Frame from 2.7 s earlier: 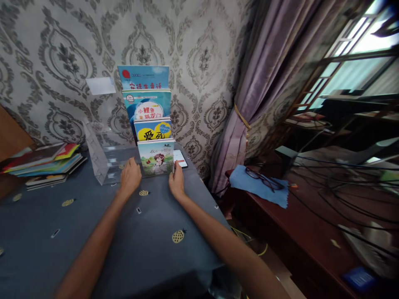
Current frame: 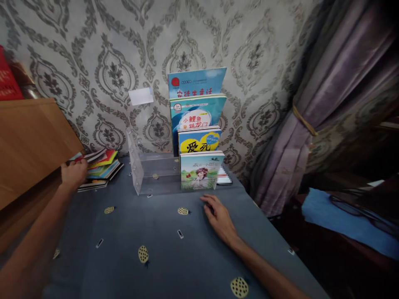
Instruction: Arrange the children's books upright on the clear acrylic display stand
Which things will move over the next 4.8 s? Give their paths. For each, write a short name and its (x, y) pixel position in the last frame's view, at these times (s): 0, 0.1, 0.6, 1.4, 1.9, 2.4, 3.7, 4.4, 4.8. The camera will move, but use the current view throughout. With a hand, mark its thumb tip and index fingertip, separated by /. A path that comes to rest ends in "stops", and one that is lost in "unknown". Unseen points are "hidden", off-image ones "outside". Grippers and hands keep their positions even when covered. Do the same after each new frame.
dark blue illustrated book with brown back cover: (89, 159) (87, 160) (87, 171) (99, 230) (111, 249) (160, 263) (210, 262) stops
left hand: (84, 166)/(85, 166) (86, 169)/(85, 168) (88, 188)/(89, 175) (98, 207)/(95, 203) (108, 215)/(108, 208) (149, 219)/(148, 206) (183, 214)/(185, 205) (181, 214)/(182, 205) (181, 215)/(183, 209)
right hand: (206, 205)/(198, 199) (205, 206)/(197, 200) (203, 207)/(195, 201) (200, 210)/(192, 206) (197, 213)/(190, 209) (194, 214)/(188, 211) (194, 219)/(191, 204) (205, 220)/(200, 212) (211, 222)/(204, 222)

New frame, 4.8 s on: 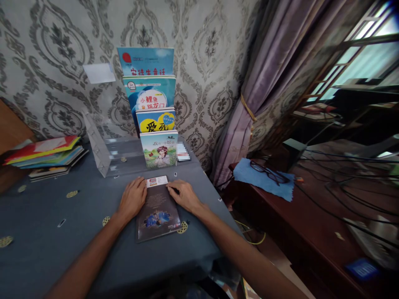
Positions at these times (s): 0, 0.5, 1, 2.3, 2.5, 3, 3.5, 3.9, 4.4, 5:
dark blue illustrated book with brown back cover: (157, 208) (157, 207) (157, 195) stops
left hand: (145, 187)/(148, 182) (146, 186)/(150, 182) (147, 177)/(152, 174) (158, 175)/(167, 170) (158, 176)/(168, 172) (158, 183)/(171, 178) (159, 190)/(172, 186) (161, 197)/(175, 194) (161, 204)/(179, 204) (144, 182)/(147, 175)
right hand: (168, 188)/(164, 189) (169, 187)/(163, 184) (167, 186)/(161, 179) (173, 176)/(168, 164) (174, 176)/(168, 164) (173, 176)/(167, 166) (172, 177)/(166, 169) (171, 178)/(166, 171) (170, 179)/(166, 172) (168, 182)/(164, 175)

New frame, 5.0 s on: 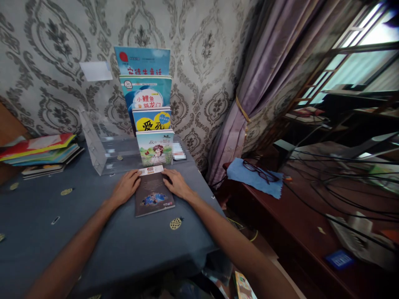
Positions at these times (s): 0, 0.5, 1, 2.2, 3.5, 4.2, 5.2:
dark blue illustrated book with brown back cover: (153, 192) (153, 191) (153, 191) (153, 190) (154, 192) (153, 191) (152, 240)
left hand: (140, 180)/(143, 173) (137, 182)/(140, 177) (137, 197)/(141, 190) (143, 224)/(153, 214) (150, 179)/(148, 173) (154, 179)/(159, 173) (122, 268)/(140, 225)
right hand: (164, 180)/(160, 173) (164, 180)/(159, 173) (163, 180)/(159, 174) (163, 180)/(159, 174) (163, 180)/(159, 174) (163, 180)/(158, 174) (166, 236)/(160, 210)

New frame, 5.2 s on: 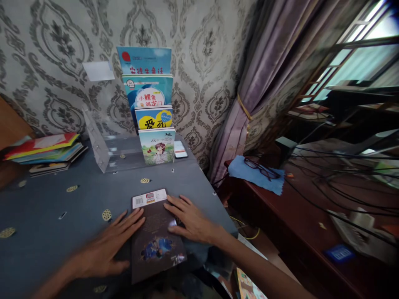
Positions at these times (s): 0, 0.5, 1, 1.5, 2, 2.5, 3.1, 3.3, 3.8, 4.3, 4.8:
dark blue illustrated book with brown back cover: (155, 234) (155, 237) (146, 172) (151, 174) (155, 187) (157, 193) stops
left hand: (127, 260)/(144, 220) (132, 253)/(145, 222) unknown
right hand: (169, 230)/(163, 206) (181, 249)/(168, 219) (164, 175)/(160, 178) (165, 170)/(166, 177) (163, 177)/(170, 183) (170, 176)/(173, 185) (144, 180)/(136, 173) (143, 179)/(138, 174) (161, 175)/(156, 168) (165, 163)/(161, 160) (165, 161)/(160, 161)

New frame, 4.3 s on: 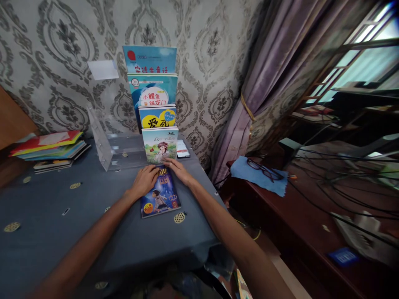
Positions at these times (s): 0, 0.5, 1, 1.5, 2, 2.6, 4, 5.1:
dark blue illustrated book with brown back cover: (159, 191) (158, 191) (159, 189) (159, 191) (157, 190) (158, 191) (158, 188) (141, 185)
left hand: (157, 174)/(160, 170) (167, 182)/(173, 178) (171, 208)/(181, 204) (138, 176)/(145, 172) (135, 176)/(142, 168) (139, 176)/(142, 170) unknown
right hand: (167, 162)/(163, 159) (167, 160)/(162, 160) (167, 162)/(162, 161) (158, 177)/(152, 172) (146, 195)/(136, 197) (143, 222)/(136, 211) (163, 179)/(165, 167) (171, 175)/(166, 173)

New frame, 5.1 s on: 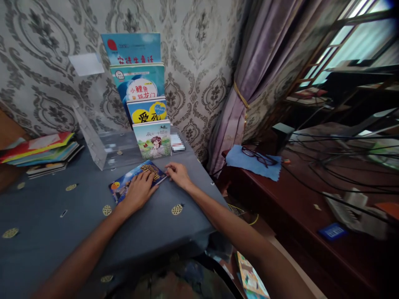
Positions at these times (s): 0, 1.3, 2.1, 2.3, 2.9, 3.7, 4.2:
dark blue illustrated book with brown back cover: (137, 182) (136, 182) (136, 182) (136, 182) (136, 182) (144, 187) (144, 186)
right hand: (167, 170)/(162, 168) (165, 169)/(160, 169) (164, 168)/(160, 169) (164, 168)/(160, 169) (164, 175)/(158, 174) (159, 171)/(156, 167) (158, 169)/(153, 166)

